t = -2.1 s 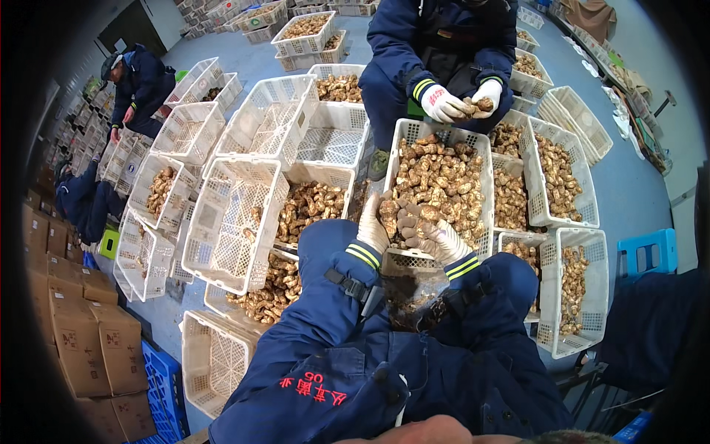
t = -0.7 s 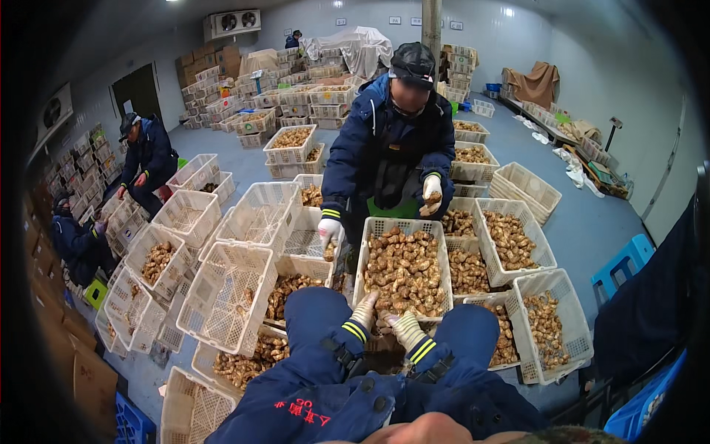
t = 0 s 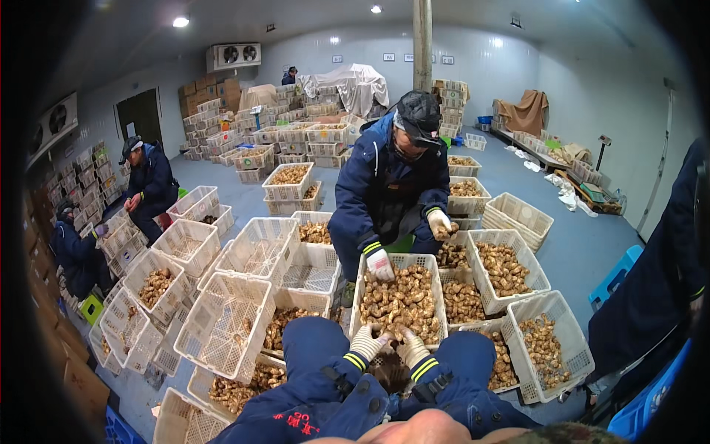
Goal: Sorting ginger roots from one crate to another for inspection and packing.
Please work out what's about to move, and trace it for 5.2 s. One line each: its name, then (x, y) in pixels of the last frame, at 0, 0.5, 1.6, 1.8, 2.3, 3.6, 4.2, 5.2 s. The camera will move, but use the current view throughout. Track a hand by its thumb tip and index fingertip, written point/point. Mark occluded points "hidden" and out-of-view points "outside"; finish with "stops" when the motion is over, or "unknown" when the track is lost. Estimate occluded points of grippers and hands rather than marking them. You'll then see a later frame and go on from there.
left hand: (390, 333)/(378, 326) (393, 343)/(383, 345) (388, 343)/(383, 344) (389, 341)/(386, 343) (388, 340)/(386, 345) (380, 372)/(374, 364) (384, 358)/(385, 346) (390, 335)/(386, 327)
right hand: (397, 329)/(391, 328) (393, 330)/(387, 336) (388, 345)/(386, 333) (393, 334)/(388, 330) (392, 329)/(387, 332) (457, 276)/(455, 271) (429, 307)/(424, 299) (424, 324)/(426, 318)

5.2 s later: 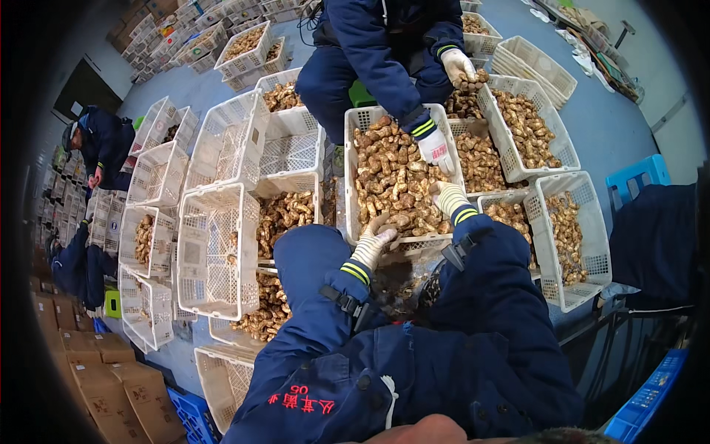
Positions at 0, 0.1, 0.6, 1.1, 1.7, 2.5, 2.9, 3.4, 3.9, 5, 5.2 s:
pale-tipped brown root: (435, 190) (424, 199) (405, 190) (376, 223) (380, 223) (376, 222) (243, 227) hidden hidden hidden hidden
left hand: (393, 228)/(387, 213) (383, 230)/(373, 216) (386, 230)/(383, 218) (375, 220)/(373, 212) (366, 219)/(388, 226) (379, 229)/(377, 217) (235, 219)/(242, 220) (306, 199)/(310, 201) (366, 215)/(366, 215) (369, 211)/(368, 204) (377, 211)/(383, 206)
right hand: (432, 197)/(432, 189) (422, 204)/(425, 192) (408, 191)/(402, 179) (385, 209)/(381, 192) (389, 204)/(376, 197) (406, 190)/(402, 186) (410, 220)/(414, 211) (405, 224)/(415, 215) (394, 210)/(394, 187) (389, 220)/(383, 204) (385, 223)/(385, 217)

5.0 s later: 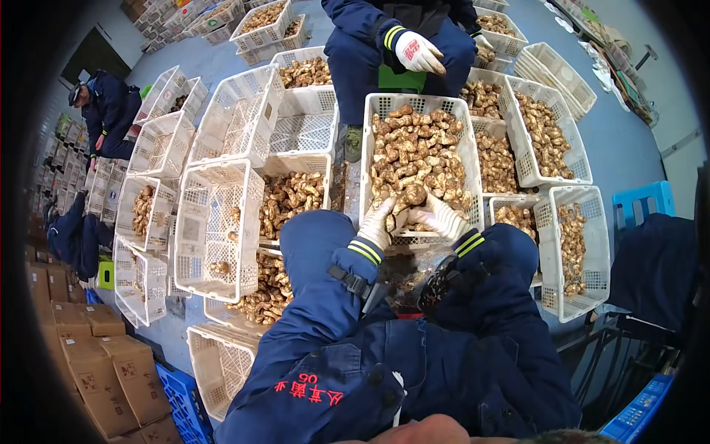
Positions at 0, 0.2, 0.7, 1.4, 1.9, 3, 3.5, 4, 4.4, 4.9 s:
long brown root: hidden hidden hidden hidden (429, 185) (409, 208) stops
left hand: (392, 198)/(392, 190) (401, 198)/(406, 194) (390, 201)/(386, 198) (394, 204)/(390, 200) (391, 202)/(389, 198) (393, 197)/(383, 184) (396, 197)/(392, 185) (395, 197)/(392, 187) (396, 196)/(394, 186) (397, 198)/(387, 180)
right hand: (412, 210)/(408, 192) (408, 212)/(407, 205) (518, 175)/(503, 171) (426, 190)/(437, 178) (431, 174)/(431, 169) (406, 214)/(416, 197) (412, 214)/(415, 191) (407, 214)/(413, 191) (408, 212)/(412, 190) (412, 208)/(411, 191)

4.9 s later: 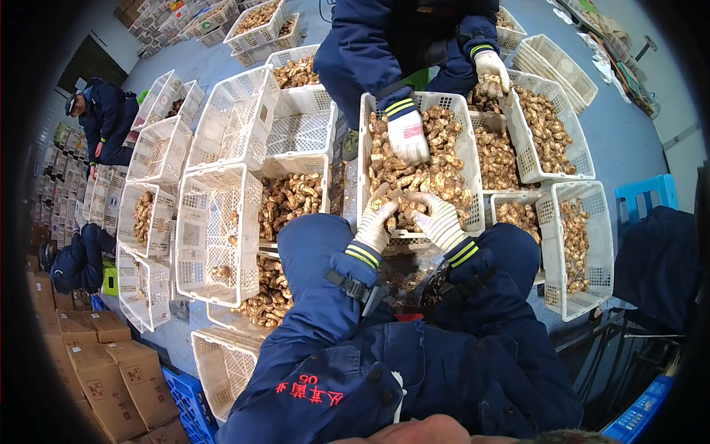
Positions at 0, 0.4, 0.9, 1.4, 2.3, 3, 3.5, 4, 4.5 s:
small brown root: (390, 222) (390, 221) (388, 220) (388, 222) (390, 221) (387, 224) (396, 221) (386, 202) hidden
long brown root: (410, 205) (376, 184) hidden hidden hidden hidden hidden hidden hidden
left hand: (396, 200)/(387, 181) (389, 194)/(391, 186) (384, 195)/(379, 191) (390, 198)/(386, 193) (390, 197)/(386, 194) (388, 201)/(382, 197) (392, 197)/(394, 191) (402, 201)/(390, 181) (378, 200)/(365, 194)
right hand: (412, 209)/(411, 192) (376, 188)/(378, 167) (440, 191)/(443, 176) (432, 178)/(428, 173) (431, 180)/(423, 192) (430, 192)/(434, 179) (428, 177)/(428, 175) (432, 186)/(425, 182) (378, 174)/(384, 170)

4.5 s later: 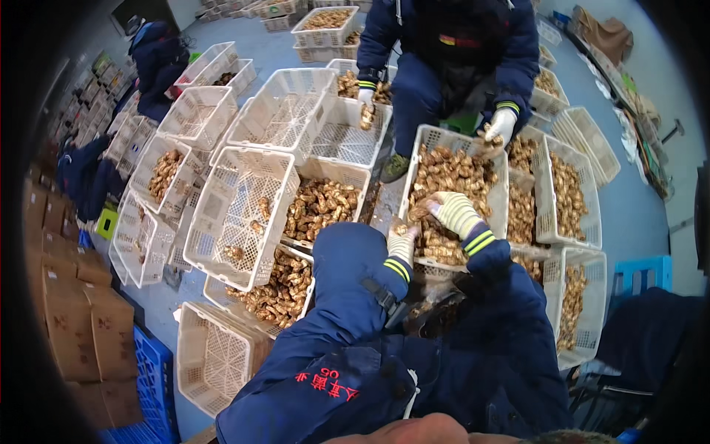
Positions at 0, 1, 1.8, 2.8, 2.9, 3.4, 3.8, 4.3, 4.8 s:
pale curved root: (401, 229) (412, 230) (429, 238) (419, 227) (417, 222) (354, 180) hidden hidden hidden
slender tan root: hidden hidden hidden hidden hidden hidden (446, 237) (442, 235) (415, 206)
handful of tan roots: hidden hidden hidden hidden hidden hidden hidden (425, 245) (396, 220)
left hand: (416, 226)/(403, 217) (426, 227)/(415, 218) (432, 236)/(428, 227) (419, 224)/(414, 214) (415, 221)/(413, 211) (356, 154)/(357, 158) (442, 233)/(439, 221) (434, 224)/(434, 221) (397, 193)/(402, 195)
right hand: (426, 202)/(429, 201) (461, 253)/(469, 240) (446, 249)/(446, 237) (469, 236)/(471, 223) (471, 241)/(473, 229) (467, 233)/(465, 225) (463, 231)/(457, 227) (443, 242)/(445, 234) (498, 222)/(493, 217)

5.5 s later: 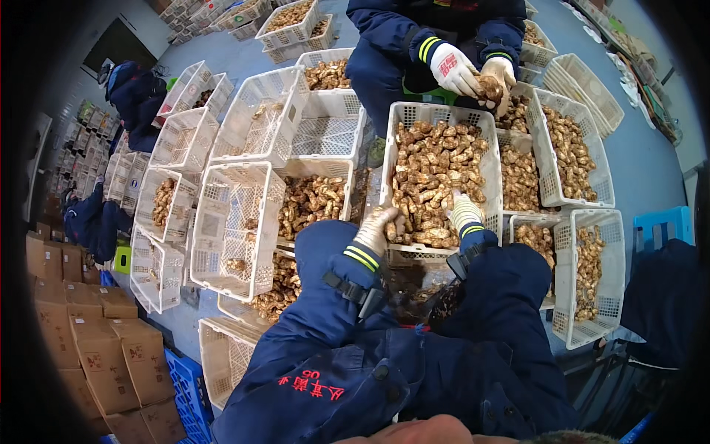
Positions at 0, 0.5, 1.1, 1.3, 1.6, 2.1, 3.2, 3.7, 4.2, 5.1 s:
handful of tan roots: (390, 230) (403, 222) (418, 227) (409, 223) (412, 231) (414, 229) (416, 223) (414, 216) (421, 216) (411, 233)
stubby brown root: hidden hidden hidden hidden hidden hidden (458, 206) (449, 207) (447, 213) (487, 209)
left hand: (401, 202)/(403, 202) (410, 202)/(409, 192) (416, 210)/(421, 203) (406, 207)/(414, 203) (414, 215)/(419, 211) (416, 212)/(421, 210) (413, 206)/(419, 200) (393, 191)/(422, 194) (398, 194)/(422, 196) (420, 212)/(423, 202)
right hand: (457, 207)/(465, 190) (436, 213)/(441, 188) (426, 219)/(434, 204) (421, 213)/(427, 198) (452, 193)/(465, 188) (437, 197)/(450, 188) (461, 209)/(451, 187) (439, 215)/(441, 198) (425, 223)/(438, 204) (497, 209)/(499, 193)

